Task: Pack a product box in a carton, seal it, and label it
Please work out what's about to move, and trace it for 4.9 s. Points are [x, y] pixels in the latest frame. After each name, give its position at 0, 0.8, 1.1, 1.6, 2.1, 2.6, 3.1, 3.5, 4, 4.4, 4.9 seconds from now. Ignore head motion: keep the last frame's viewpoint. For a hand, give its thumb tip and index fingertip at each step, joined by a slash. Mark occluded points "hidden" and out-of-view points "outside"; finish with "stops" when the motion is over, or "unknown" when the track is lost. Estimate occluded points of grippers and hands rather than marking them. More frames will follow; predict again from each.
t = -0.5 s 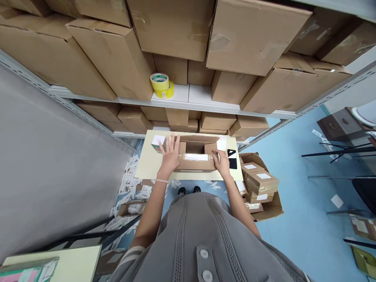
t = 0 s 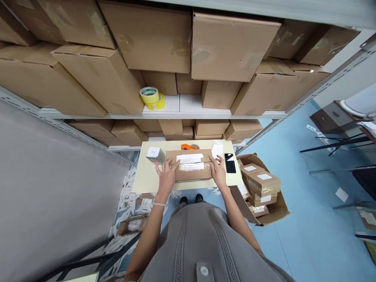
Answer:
orange and blue tape dispenser: [189, 147] [189, 147] [189, 147] [189, 149] [213, 131] [201, 154] [201, 155] [195, 155] [188, 156] stops
left hand: [172, 169]/[179, 161] [191, 175]/[189, 161] [197, 181]/[193, 163] unknown
right hand: [212, 163]/[210, 156] [208, 166]/[206, 159] [209, 150]/[206, 150] [190, 154]/[190, 153] [220, 133]/[217, 134] [208, 147]/[204, 151] [207, 148]/[204, 153] [203, 149]/[204, 155] [193, 150]/[201, 155] stops

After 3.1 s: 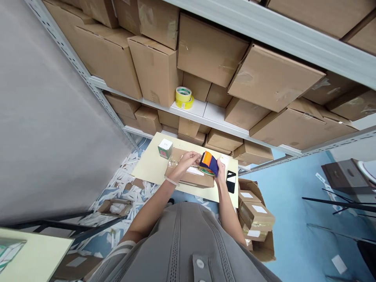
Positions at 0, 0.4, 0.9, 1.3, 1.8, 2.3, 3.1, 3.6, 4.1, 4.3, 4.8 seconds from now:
orange and blue tape dispenser: [209, 164] [203, 162] [197, 161] [197, 162] [197, 160] [200, 164] [232, 177] [229, 177] [227, 172] [216, 159] [210, 154]
left hand: [203, 154]/[201, 157] [189, 146]/[184, 149] [167, 159]/[165, 165] [174, 162]/[172, 167] [183, 179]/[183, 153] [183, 181]/[186, 154] unknown
right hand: [218, 160]/[213, 163] [214, 159]/[212, 165] [205, 156]/[210, 164] [205, 156]/[211, 165] [205, 155]/[210, 163] [205, 156]/[217, 163] [231, 171]/[237, 176] [225, 167]/[232, 172] [226, 173]/[227, 177] [219, 165]/[218, 163] [211, 157]/[211, 156]

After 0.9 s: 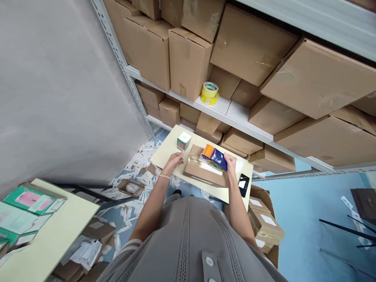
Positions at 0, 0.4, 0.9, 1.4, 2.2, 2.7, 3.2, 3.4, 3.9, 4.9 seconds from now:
orange and blue tape dispenser: [215, 157] [215, 159] [216, 157] [220, 161] [248, 180] [244, 179] [242, 174] [232, 160] [226, 154] [229, 155]
left hand: [186, 151]/[182, 157] [191, 155]/[189, 160] [199, 173]/[200, 148] [198, 175]/[204, 150] unknown
right hand: [224, 155]/[227, 164] [224, 155]/[228, 164] [224, 153]/[227, 162] [225, 154]/[236, 163] [247, 174]/[253, 180] [241, 170]/[248, 176] [240, 175]/[241, 180] [233, 166]/[233, 164] [227, 157]/[227, 156] [241, 167]/[228, 166]

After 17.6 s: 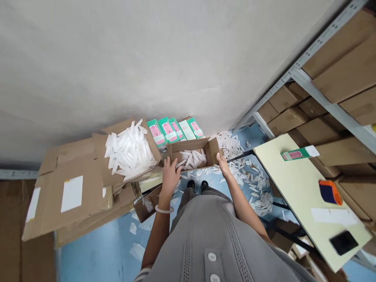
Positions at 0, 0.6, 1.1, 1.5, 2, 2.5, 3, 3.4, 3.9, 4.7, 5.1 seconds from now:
brown cardboard carton: [192, 155] [247, 165] [327, 196] [345, 188] [354, 189] [354, 189] [354, 189] [354, 189] [354, 189] [352, 187] [349, 187]
green and white product box: [300, 154] [300, 154] [300, 154] [300, 154] [303, 151] [299, 149] [355, 150] [375, 191] [355, 189] outside outside
left hand: [181, 166]/[177, 160] [225, 169]/[220, 158] [296, 184]/[298, 173] [321, 179]/[320, 168] [314, 156]/[314, 147] [303, 146]/[301, 137] [348, 142]/[337, 135] [358, 177]/[346, 170] [332, 178]/[323, 174] [331, 170]/[326, 167] [330, 169]/[326, 168]
right hand: [218, 152]/[214, 152] [277, 177]/[266, 173] [347, 219]/[343, 214] [362, 211]/[356, 212] outside outside outside outside/[373, 209] [350, 196]/[351, 198] [374, 219]/[371, 217] [365, 213]/[363, 212]

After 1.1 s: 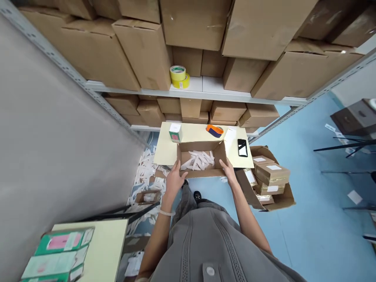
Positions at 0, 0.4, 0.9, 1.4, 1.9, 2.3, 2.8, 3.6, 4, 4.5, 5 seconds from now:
brown cardboard carton: [201, 159] [206, 136] [208, 133] [208, 133] [208, 133] [208, 133] [208, 133] [207, 131] [207, 132] [206, 134] [204, 135]
green and white product box: [175, 132] [175, 132] [175, 132] [171, 134] [176, 118] [211, 126] [209, 131] [210, 122] stops
left hand: [185, 172]/[180, 160] [194, 145]/[189, 136] [181, 130]/[175, 123] [169, 132]/[162, 126] [163, 120]/[160, 117] [201, 125]/[197, 123] [201, 133]/[197, 134] [189, 136]/[188, 134] [189, 136]/[188, 135] [192, 124]/[185, 123] [196, 125]/[193, 130]
right hand: [220, 159]/[220, 153] [223, 139]/[225, 137] [231, 135]/[237, 132] [228, 136]/[225, 134] [207, 116]/[204, 111] [225, 130]/[225, 130] [215, 133]/[217, 132] [227, 140]/[228, 136] [223, 140]/[224, 138] [226, 135]/[228, 133] [217, 139]/[217, 140]

